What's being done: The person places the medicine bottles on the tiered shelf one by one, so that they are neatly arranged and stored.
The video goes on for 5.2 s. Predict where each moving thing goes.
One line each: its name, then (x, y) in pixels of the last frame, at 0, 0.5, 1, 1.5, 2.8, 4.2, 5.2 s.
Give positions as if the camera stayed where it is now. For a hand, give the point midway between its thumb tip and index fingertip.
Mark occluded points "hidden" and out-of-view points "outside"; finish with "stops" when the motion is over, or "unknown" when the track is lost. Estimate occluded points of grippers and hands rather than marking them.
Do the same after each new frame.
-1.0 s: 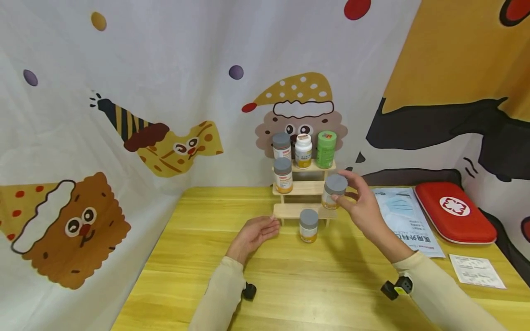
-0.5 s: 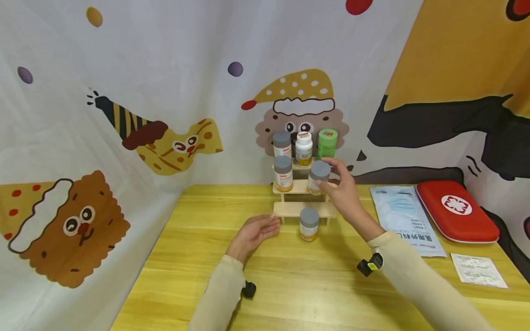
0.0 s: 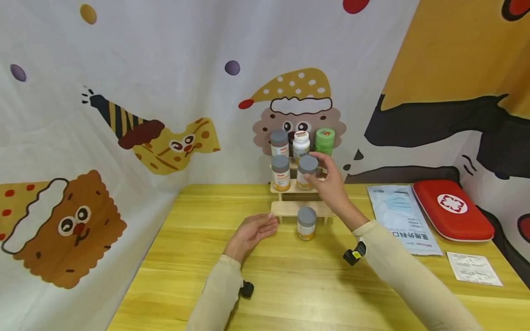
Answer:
right hand: (310, 164) (305, 165) (305, 163) (306, 162) (312, 185) (307, 215) (312, 209)

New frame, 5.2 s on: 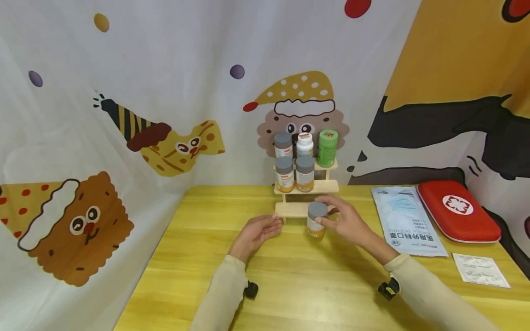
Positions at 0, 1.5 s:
gray-capped medicine bottle: (316, 220) (328, 175)
right hand: (316, 209) (329, 166)

